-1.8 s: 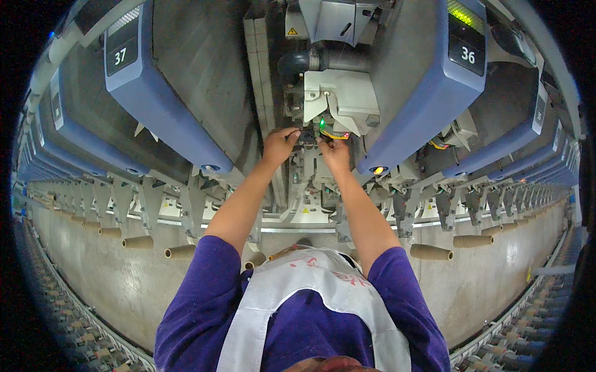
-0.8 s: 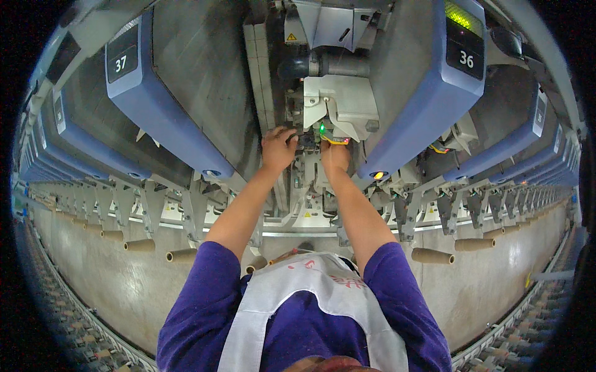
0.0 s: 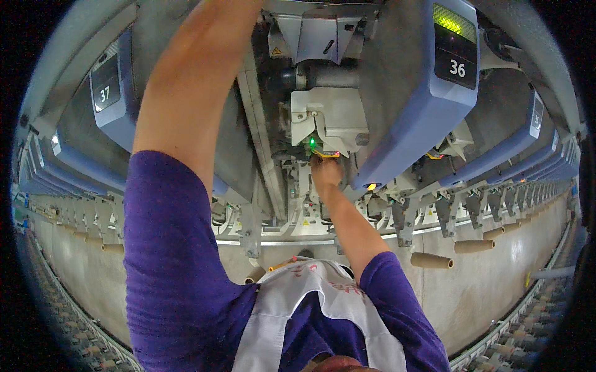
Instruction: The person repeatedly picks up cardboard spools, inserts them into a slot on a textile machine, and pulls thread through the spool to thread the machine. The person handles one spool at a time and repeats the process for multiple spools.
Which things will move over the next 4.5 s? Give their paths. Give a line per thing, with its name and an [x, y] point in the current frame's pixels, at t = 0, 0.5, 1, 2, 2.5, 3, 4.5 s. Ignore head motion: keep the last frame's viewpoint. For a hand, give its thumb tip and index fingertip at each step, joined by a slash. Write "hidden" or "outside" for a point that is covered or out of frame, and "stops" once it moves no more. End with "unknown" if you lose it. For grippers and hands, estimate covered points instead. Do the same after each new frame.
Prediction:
left hand: outside outside outside outside outside outside [283, 211]/[280, 187]
right hand: [314, 157]/[321, 163] [311, 154]/[322, 147] [320, 167]/[324, 161] [310, 160]/[314, 156] [311, 158]/[319, 158] [312, 159]/[317, 157] [368, 190]/[374, 193]

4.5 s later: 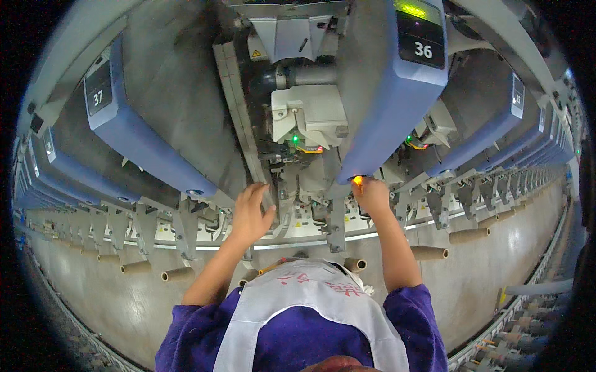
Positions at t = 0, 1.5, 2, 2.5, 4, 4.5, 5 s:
brown cardboard cone spool: hidden hidden hidden hidden [233, 131] [155, 245] [157, 267]
left hand: [271, 208]/[267, 185] [324, 256]/[318, 236] [322, 268]/[314, 251] [254, 176]/[248, 146] [191, 154]/[259, 109] [136, 274]/[173, 231] [155, 261]/[156, 258]

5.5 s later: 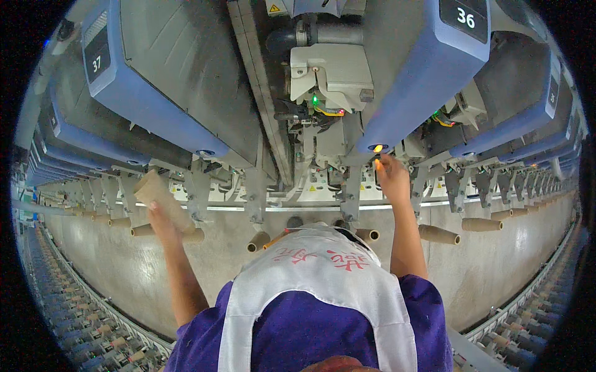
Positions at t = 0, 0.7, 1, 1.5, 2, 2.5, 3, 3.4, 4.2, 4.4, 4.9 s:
brown cardboard cone spool: [165, 204] [214, 185] [225, 189] [250, 202] [229, 201] [149, 201] [112, 226] [207, 194] [247, 200] [266, 199] [286, 211]
left hand: [153, 203]/[159, 197] [210, 190]/[206, 180] [223, 197]/[216, 183] [251, 214]/[240, 191] [213, 220]/[228, 178] [125, 218]/[134, 199] [110, 218]/[101, 230] [218, 199]/[196, 191] [242, 201]/[239, 186] [263, 206]/[262, 179] [286, 214]/[287, 177]
right hand: [374, 164]/[381, 160] [347, 169]/[347, 166] [338, 167]/[334, 153] [305, 182]/[295, 165] [296, 219]/[300, 224] [365, 194]/[368, 198] [403, 191]/[407, 193] [322, 179]/[318, 167] [303, 176]/[295, 145] [285, 215]/[261, 166] [308, 199]/[309, 192]

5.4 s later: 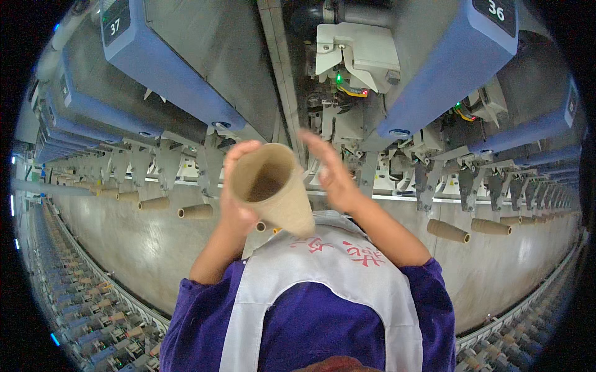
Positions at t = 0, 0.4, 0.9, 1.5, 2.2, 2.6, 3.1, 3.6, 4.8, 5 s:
brown cardboard cone spool: [274, 189] [244, 217] [235, 172] [301, 159] [313, 164] [250, 150] [241, 154] [289, 179] [312, 162] [305, 161]
left hand: [254, 207]/[253, 142] [209, 202]/[233, 158] [208, 177]/[202, 141] [280, 163]/[269, 125] [320, 191]/[302, 140] [212, 151]/[211, 125] [230, 161]/[208, 134] [268, 163]/[281, 143] [308, 150]/[317, 144] [299, 140]/[317, 145]
right hand: [327, 163]/[302, 149] [329, 182]/[339, 188] [386, 157]/[406, 129] [332, 187]/[326, 169] [332, 162]/[334, 167] [432, 171]/[435, 166] [467, 268]/[464, 267] [386, 193]/[387, 192] [323, 168]/[320, 168] [334, 153]/[335, 159]

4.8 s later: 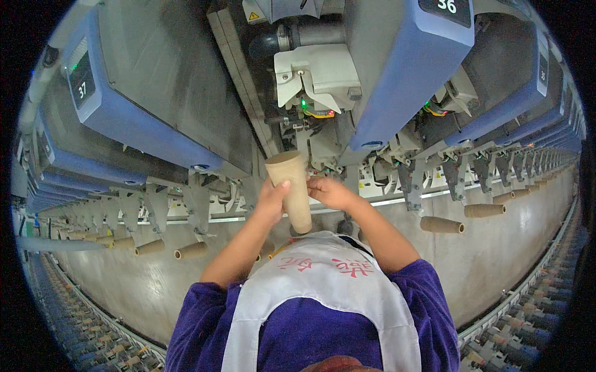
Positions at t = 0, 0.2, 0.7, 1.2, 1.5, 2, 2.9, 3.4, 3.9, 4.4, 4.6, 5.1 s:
brown cardboard cone spool: [292, 189] [286, 190] [244, 183] [301, 171] [320, 173] [315, 174] [325, 192] [284, 93] outside outside outside outside
left hand: [285, 179]/[294, 170] [275, 171]/[294, 171] [255, 187]/[231, 175] [310, 186]/[285, 154] [320, 184]/[306, 152] [314, 192]/[301, 156] [320, 208]/[320, 171] [308, 114]/[267, 54] unknown
right hand: [304, 192]/[302, 192] [313, 175]/[315, 180] [334, 166]/[342, 163] [317, 192]/[329, 174] [332, 184]/[345, 176] [441, 143]/[467, 131] [336, 196]/[336, 190] [444, 26]/outside unknown

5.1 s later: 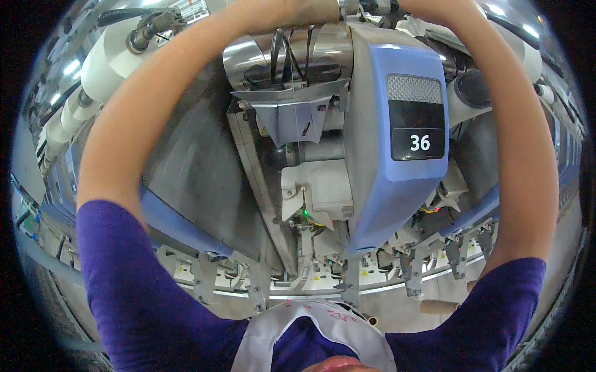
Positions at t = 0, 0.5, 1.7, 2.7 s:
left hand: [304, 4]/outside [288, 28]/outside [296, 316]/[296, 298] [293, 320]/[292, 306]
right hand: outside outside [365, 250]/[371, 252] [350, 285]/[353, 286]

